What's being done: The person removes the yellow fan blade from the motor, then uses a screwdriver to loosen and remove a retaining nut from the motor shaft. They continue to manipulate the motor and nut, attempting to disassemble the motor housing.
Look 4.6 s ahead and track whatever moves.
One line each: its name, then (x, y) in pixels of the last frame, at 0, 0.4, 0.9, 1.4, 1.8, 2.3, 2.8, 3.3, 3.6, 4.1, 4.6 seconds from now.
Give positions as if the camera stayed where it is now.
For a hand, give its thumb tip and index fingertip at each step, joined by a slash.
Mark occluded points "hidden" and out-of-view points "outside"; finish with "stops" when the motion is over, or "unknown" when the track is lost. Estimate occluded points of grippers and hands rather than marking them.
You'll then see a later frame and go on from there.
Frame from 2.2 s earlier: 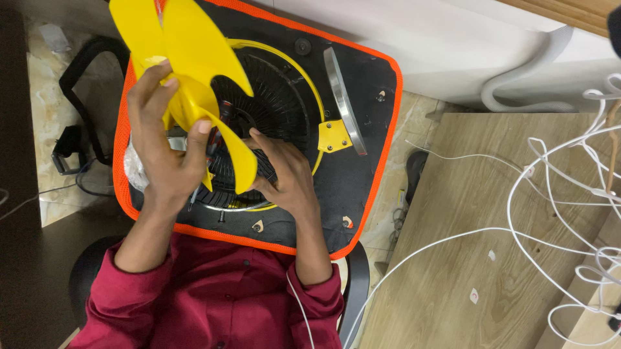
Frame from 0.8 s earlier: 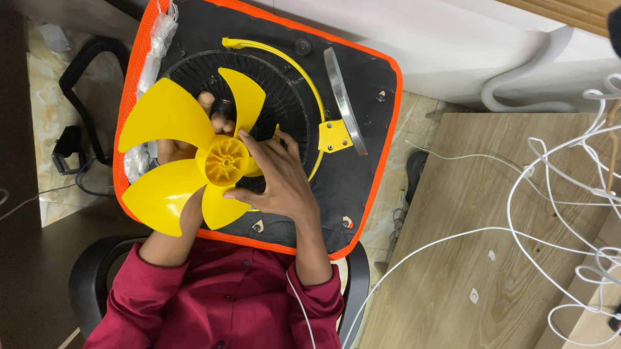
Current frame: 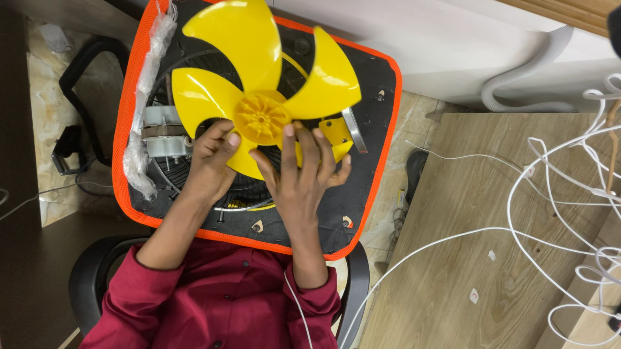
yellow fan blade: (261, 117) (256, 98) (272, 99) (272, 96) (270, 92) (259, 73) stops
silver fan motor: (167, 133) (167, 133) (167, 133) (167, 133) (179, 131) (191, 130) (183, 125) (184, 128) (188, 133) (215, 159) (243, 173)
red and black screwdriver: (215, 142) (215, 142) (215, 142) (215, 142) (215, 142) (215, 142) (203, 107) (208, 110) (219, 117) (256, 120) (318, 155)
left hand: (234, 134)/(246, 123) (233, 132)/(248, 118) (263, 158)/(260, 130) (243, 147)/(252, 127) (211, 129)/(202, 110) (216, 148)/(193, 106) (191, 124)/(188, 111) (188, 122)/(182, 114) (190, 126)/(186, 116) (218, 157)/(224, 149) (256, 187)/(259, 161)
right hand: (253, 151)/(290, 130) (258, 166)/(297, 137) (276, 158)/(277, 146) (277, 152)/(283, 144) (275, 152)/(279, 142) (244, 157)/(249, 139) (211, 155)/(215, 120) (228, 155)/(226, 122) (243, 163)/(241, 130) (256, 165)/(243, 144) (281, 169)/(277, 161)

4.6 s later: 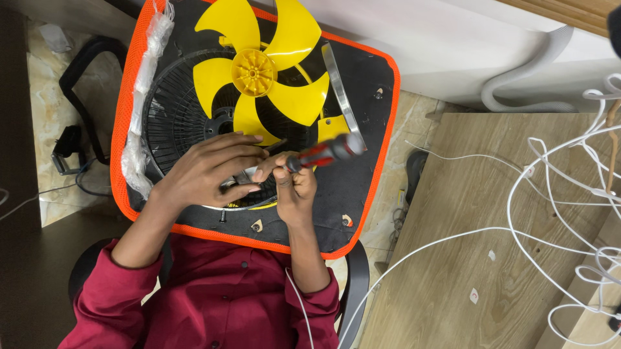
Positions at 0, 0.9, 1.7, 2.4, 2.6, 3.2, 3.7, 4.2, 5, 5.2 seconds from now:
silver fan motor: (241, 174) (242, 175) (236, 170) (225, 163) (225, 159) (224, 146) (225, 150) (239, 152) (247, 166) (247, 164)
red and black screwdriver: (315, 157) (322, 172) (317, 170) (315, 171) (316, 172) (318, 172) (316, 175) (316, 181) (304, 191) (306, 194)
left hand: (255, 188)/(257, 162) (246, 168)/(252, 162) (247, 179)/(243, 153) (240, 162)/(235, 156) (243, 147)/(241, 141) (229, 151)/(216, 126) (227, 147)/(219, 134) (251, 159)/(243, 154) (253, 179)/(248, 172) (258, 177)/(249, 169)
right hand: (279, 171)/(275, 162) (265, 167)/(260, 149) (272, 166)/(258, 147) (269, 165)/(261, 145) (271, 164)/(262, 145) (267, 163)/(261, 145) (269, 167)/(264, 149) (280, 172)/(271, 158) (266, 173)/(259, 160) (267, 173)/(263, 161)

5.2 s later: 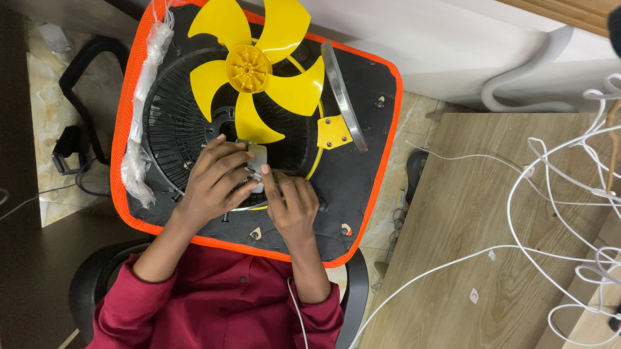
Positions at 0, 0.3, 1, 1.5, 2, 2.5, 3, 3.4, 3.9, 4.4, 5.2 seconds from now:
silver fan motor: (247, 167) (243, 163) (225, 172) (218, 166) (219, 169) (227, 155) (251, 144) (249, 146) (236, 148) (229, 142) (229, 143)
red and black screwdriver: (309, 199) (306, 202) (284, 216) (260, 196) (262, 202) (261, 197) (277, 147) (279, 149) (301, 145) (313, 176) (286, 118)
left hand: (259, 180)/(249, 172) (248, 164)/(240, 138) (226, 135)/(232, 134) (203, 162)/(197, 121) (211, 183)/(199, 149) (215, 169)/(210, 151) (241, 162)/(248, 132) (254, 173)/(245, 122) (238, 177)/(231, 126) (234, 169)/(218, 123) (234, 171)/(225, 122)
right hand: (267, 176)/(264, 164) (266, 173)/(270, 159) (233, 201)/(248, 173) (247, 189)/(245, 156) (256, 193)/(237, 171) (261, 181)/(240, 160) (278, 142)/(266, 110) (275, 144)/(268, 113) (294, 142)/(315, 117) (329, 161)/(342, 135) (264, 145)/(270, 131)

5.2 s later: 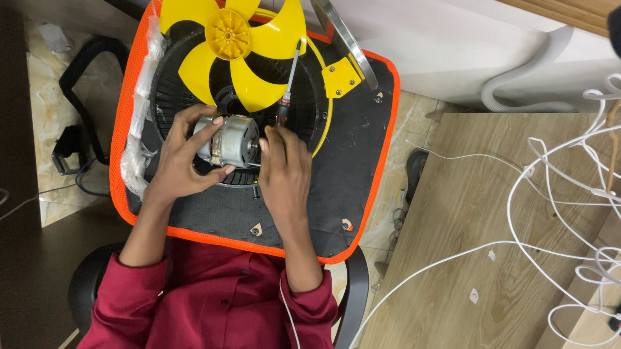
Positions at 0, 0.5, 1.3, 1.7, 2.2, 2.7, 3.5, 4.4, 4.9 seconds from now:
silver fan motor: (228, 141) (238, 133) stops
long silver motor bolt: (255, 166) (260, 163) (267, 159) (262, 165) stops
left hand: (234, 169)/(225, 119) (247, 160)/(234, 110) (237, 156)/(235, 109) (223, 166)/(242, 121) (173, 133)/(208, 101) (156, 117)/(196, 87) (142, 115)/(189, 82) unknown
right hand: (263, 142)/(269, 128) (268, 165)/(265, 156) (346, 176)/(340, 136) (392, 186)/(380, 147) (393, 204)/(383, 162) (391, 199)/(382, 152) (391, 189)/(379, 141) (390, 189)/(381, 141) (364, 178)/(360, 134)

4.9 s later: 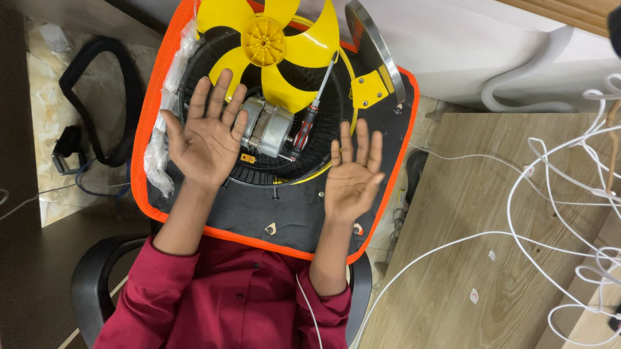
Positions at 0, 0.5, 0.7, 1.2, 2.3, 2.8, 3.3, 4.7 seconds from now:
left hand: (162, 112)/(205, 79) (264, 164)/(267, 114) (261, 157)/(265, 116) (260, 156)/(261, 116) (264, 159)/(264, 119) stops
right hand: (383, 174)/(378, 133) (280, 158)/(288, 152) (282, 158)/(286, 153) (279, 154)/(280, 148) (284, 158)/(289, 143) (284, 156)/(286, 148) stops

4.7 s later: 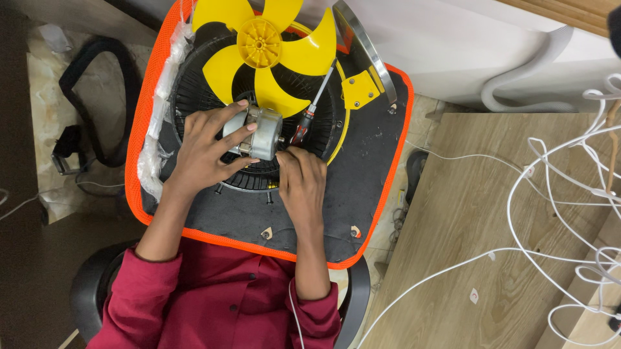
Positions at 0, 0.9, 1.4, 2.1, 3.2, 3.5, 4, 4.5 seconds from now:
long silver motor bolt: hidden (295, 163) (347, 170) (353, 167) (353, 166) (308, 161) (290, 164) (292, 161)
left hand: (257, 164)/(256, 124) (263, 178)/(260, 122) (216, 166)/(233, 108) (212, 166)/(231, 108) (262, 172)/(262, 131) (260, 166)/(258, 127) (260, 166)/(258, 128) (254, 164)/(255, 126)
right hand: (280, 160)/(280, 152) (298, 166)/(299, 157) (350, 174)/(351, 165) (357, 174)/(358, 164) (363, 172)/(362, 155) (308, 163)/(312, 148) (298, 167)/(297, 149) (294, 167)/(295, 159)

